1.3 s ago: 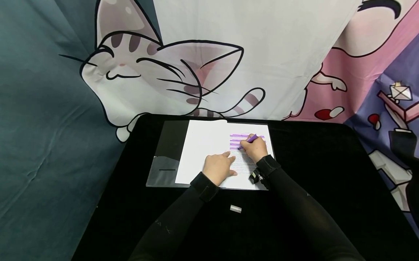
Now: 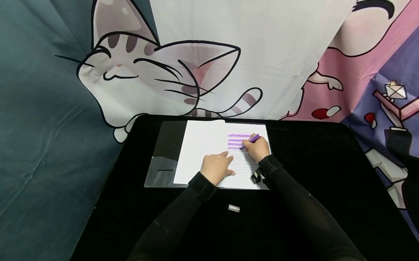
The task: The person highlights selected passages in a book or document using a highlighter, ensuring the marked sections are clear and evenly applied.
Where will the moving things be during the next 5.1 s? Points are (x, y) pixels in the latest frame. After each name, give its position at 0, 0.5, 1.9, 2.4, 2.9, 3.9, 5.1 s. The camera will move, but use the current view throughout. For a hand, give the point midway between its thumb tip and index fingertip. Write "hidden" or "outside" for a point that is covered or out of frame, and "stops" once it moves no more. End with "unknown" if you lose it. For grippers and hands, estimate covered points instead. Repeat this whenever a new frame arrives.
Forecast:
purple highlighter: (251, 141) (253, 142) (257, 142) (259, 141) (260, 141) (263, 141) (267, 141)
right hand: (243, 144) (244, 145) (249, 145) (250, 145) (251, 144) (254, 145) (257, 145)

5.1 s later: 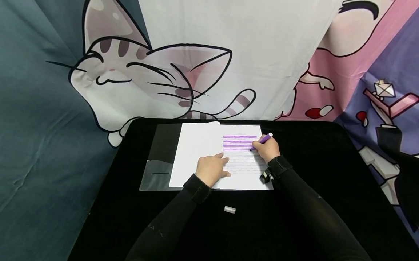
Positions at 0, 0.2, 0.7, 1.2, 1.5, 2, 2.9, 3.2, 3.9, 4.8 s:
purple highlighter: (262, 141) (263, 141) (264, 141) (266, 142) (267, 141) (270, 141) (275, 143) (276, 140) (234, 143) (235, 144)
right hand: (252, 145) (253, 145) (254, 146) (256, 145) (257, 145) (260, 145) (263, 145) (262, 139) (224, 147) (225, 147)

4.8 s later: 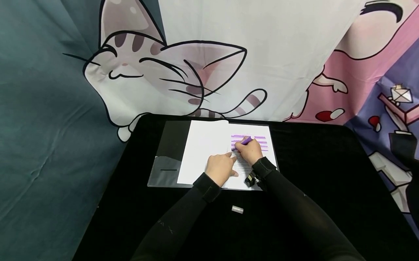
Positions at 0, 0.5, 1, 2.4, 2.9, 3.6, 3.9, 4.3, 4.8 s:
purple highlighter: (243, 144) (245, 144) (247, 144) (251, 144) (252, 144) (254, 144) (255, 144) stops
right hand: (233, 147) (235, 147) (237, 146) (241, 147) (243, 146) (245, 146) stops

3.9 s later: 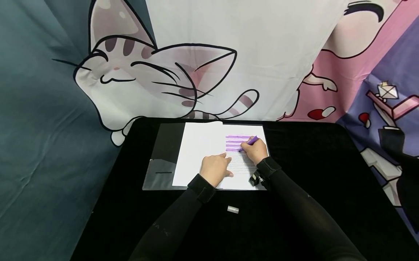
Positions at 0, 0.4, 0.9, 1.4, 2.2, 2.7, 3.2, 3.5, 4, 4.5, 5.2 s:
purple highlighter: (249, 144) (251, 144) (252, 143) (252, 143) (254, 143) (256, 143) (257, 142) (258, 142) (259, 142) stops
right hand: (241, 147) (242, 146) (242, 146) (243, 146) (246, 146) (247, 146) (248, 146) (249, 146) (250, 146) stops

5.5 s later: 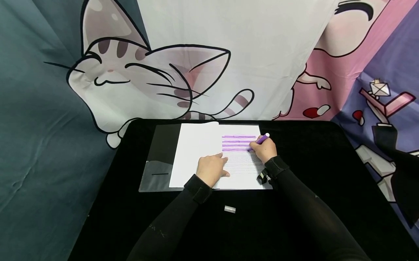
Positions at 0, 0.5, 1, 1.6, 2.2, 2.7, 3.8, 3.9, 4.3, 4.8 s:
purple highlighter: (259, 142) (260, 141) (262, 141) (263, 141) (265, 141) (267, 142) (270, 142) (272, 142) (278, 143) (283, 144)
right hand: (250, 145) (251, 146) (252, 145) (253, 145) (256, 146) (257, 146) (260, 146) (260, 146) (264, 142) (269, 142)

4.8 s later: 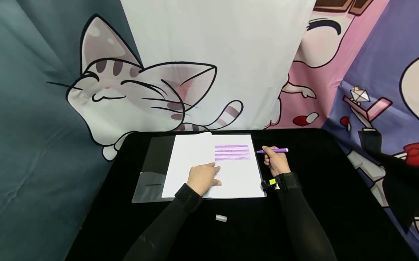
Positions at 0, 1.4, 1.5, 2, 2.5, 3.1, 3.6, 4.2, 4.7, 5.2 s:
purple highlighter: (273, 151) (271, 152) (267, 152) (248, 157) (245, 158) (240, 162) (234, 165) (263, 160) (269, 161) (272, 165)
clear highlighter cap: (221, 218) (222, 204) (219, 187) (219, 165) (221, 164) (221, 164) (217, 164) (254, 153) (264, 154) (264, 154)
left hand: (215, 176) (216, 206) (215, 190) (215, 165) (217, 165) (217, 166) (214, 165) (196, 167) (174, 184) (174, 180)
right hand: (260, 149) (265, 151) (262, 151) (245, 153) (242, 155) (232, 163) (229, 165) (260, 164) (265, 163) (243, 180)

